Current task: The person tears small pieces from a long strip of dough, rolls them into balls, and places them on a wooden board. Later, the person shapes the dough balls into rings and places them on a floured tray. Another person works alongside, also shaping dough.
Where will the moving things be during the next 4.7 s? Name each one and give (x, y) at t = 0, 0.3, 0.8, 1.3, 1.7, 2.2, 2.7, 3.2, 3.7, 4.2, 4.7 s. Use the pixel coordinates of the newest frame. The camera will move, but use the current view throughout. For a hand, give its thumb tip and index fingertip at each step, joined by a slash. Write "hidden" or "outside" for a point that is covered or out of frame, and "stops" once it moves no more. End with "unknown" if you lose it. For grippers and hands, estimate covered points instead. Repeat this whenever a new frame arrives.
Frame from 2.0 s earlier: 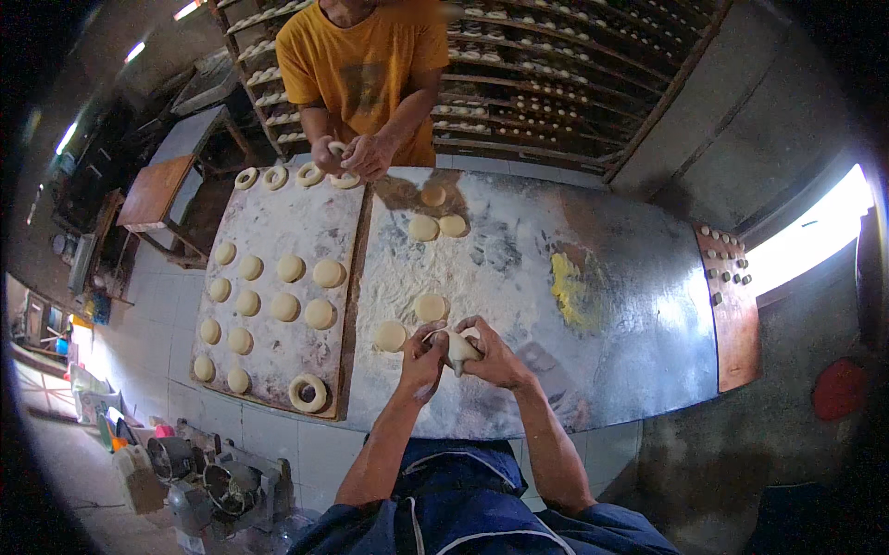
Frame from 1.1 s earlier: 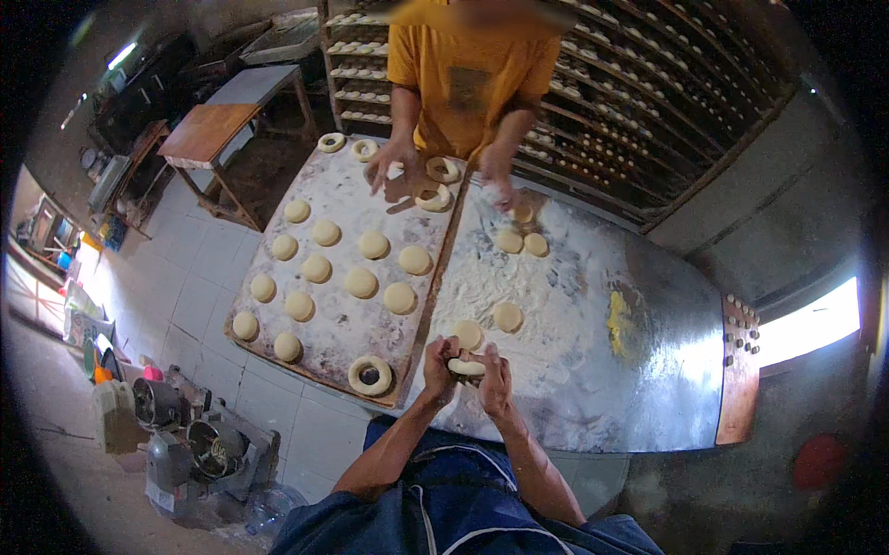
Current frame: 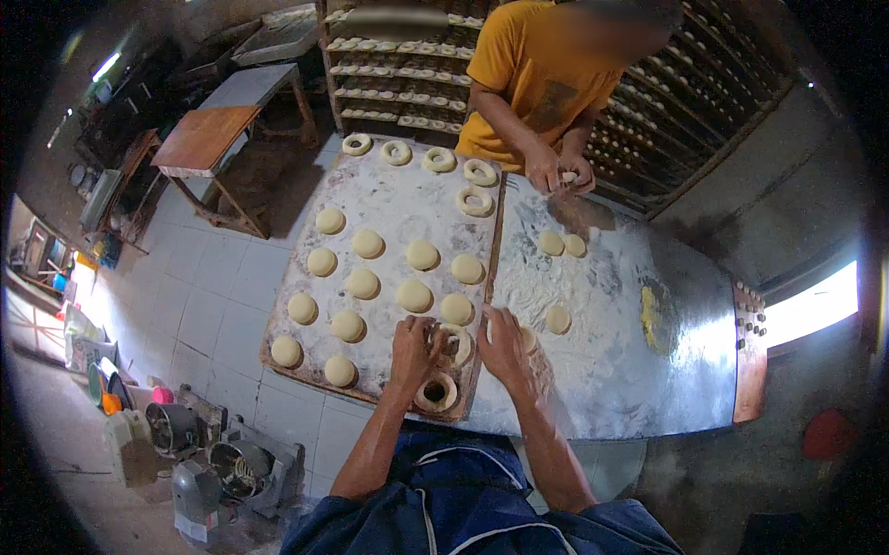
pale dough piece: (456, 309) (453, 311) (583, 340) (587, 343) (571, 353) (545, 357) (480, 350) (408, 390) (384, 379) stops
round dough ball: (414, 296) (414, 296) (480, 310) (514, 325) (536, 335) (564, 348) stops
pale dough piece: (347, 326) (347, 326) (347, 326) (347, 326) (347, 326) (347, 326) (347, 326) (347, 326) (344, 326) (386, 345) (564, 377)
pale dough piece: (339, 370) (339, 370) (339, 370) (339, 370) (339, 370) (339, 370) (339, 370) (339, 370) (337, 369) (339, 379) (536, 368)
left hand: (435, 328)/(430, 323) (438, 326)/(428, 309) (483, 314)/(471, 298) (584, 346)/(581, 338) (568, 362)/(565, 338) (529, 335)/(529, 345) (469, 329)/(465, 339) (389, 367)/(389, 372) (372, 374)/(357, 358) (361, 381)/(346, 369) (558, 381)/(552, 363)
right hand: (476, 332)/(482, 307) (460, 321)/(452, 298) (574, 341)/(585, 330) (583, 355)/(595, 333) (576, 340)/(567, 340) (557, 336)/(532, 352) (481, 340)/(469, 348) (413, 385)/(405, 386) (366, 339)/(353, 315) (390, 355)/(391, 334) (565, 382)/(576, 374)

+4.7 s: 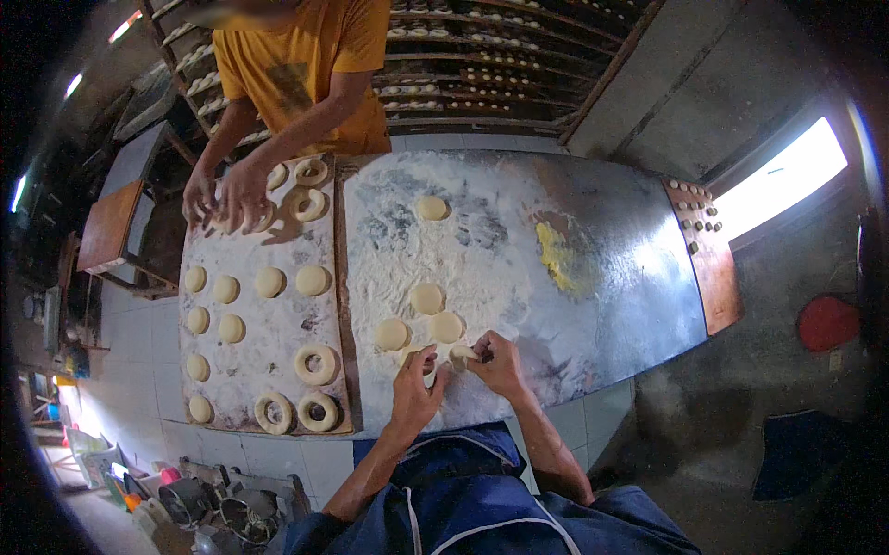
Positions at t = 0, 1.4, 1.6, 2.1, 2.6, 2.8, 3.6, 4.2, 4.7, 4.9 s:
pale dough piece: (463, 357) (372, 381) (329, 402) (278, 360) (265, 366) stops
pale dough piece: (418, 361) (427, 357) (427, 357) (427, 357) (420, 359) (415, 360) (388, 382) (369, 397) (292, 420) (278, 414)
left hand: (447, 368)/(436, 349) (345, 364)/(361, 372) (307, 385)/(325, 388) (265, 353)/(257, 349) (369, 371)/(362, 356) (410, 367)/(409, 350) (441, 350)/(442, 354) (348, 379)/(357, 386) (275, 405)/(287, 411) (260, 411)/(274, 417)
right hand: (469, 361)/(479, 349) (367, 365)/(374, 379) (320, 386)/(337, 399) (335, 367)/(337, 337) (426, 367)/(437, 354) (420, 370)/(439, 349) (456, 339)/(448, 361) (367, 379)/(383, 387) (283, 409)/(303, 418) (275, 413)/(295, 421)

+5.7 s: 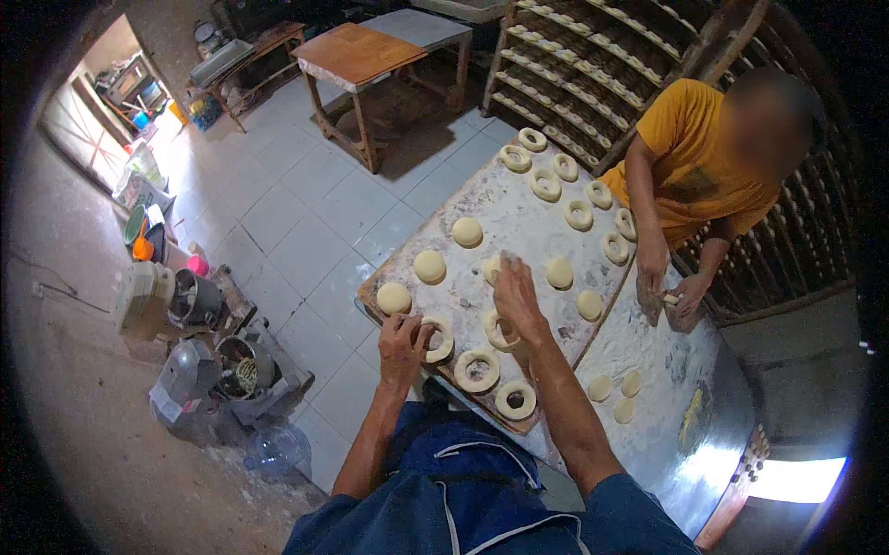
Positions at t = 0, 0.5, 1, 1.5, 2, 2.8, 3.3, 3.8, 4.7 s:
pale dough piece: (495, 271) (561, 366) (614, 431) (619, 436) (604, 426) (485, 316) (461, 290) stops
round dough ball: (393, 297) (386, 308) (597, 407) stops
round dough ball: (429, 266) (429, 266) (429, 266) (429, 266) (429, 266) (429, 266) (429, 266) (431, 263) (633, 375)
round dough ball: (467, 232) (467, 232) (467, 232) (467, 232) (467, 232) (467, 232) (467, 232) (465, 231) (644, 397)
left hand: (425, 328)/(418, 313) (403, 316)/(393, 295) (612, 434)/(613, 418) (616, 441)/(621, 416) (595, 406)/(592, 412) (453, 291)/(457, 309) (423, 334)/(416, 319) (434, 269)/(423, 250) (636, 381)/(642, 365)
right hand: (496, 276)/(507, 256) (553, 375)/(562, 358) (607, 438)/(620, 434) (622, 429)/(613, 421) (631, 415)/(599, 421) (493, 332)/(499, 315) (442, 342)/(453, 323) (469, 233)/(472, 216) (643, 398)/(655, 397)

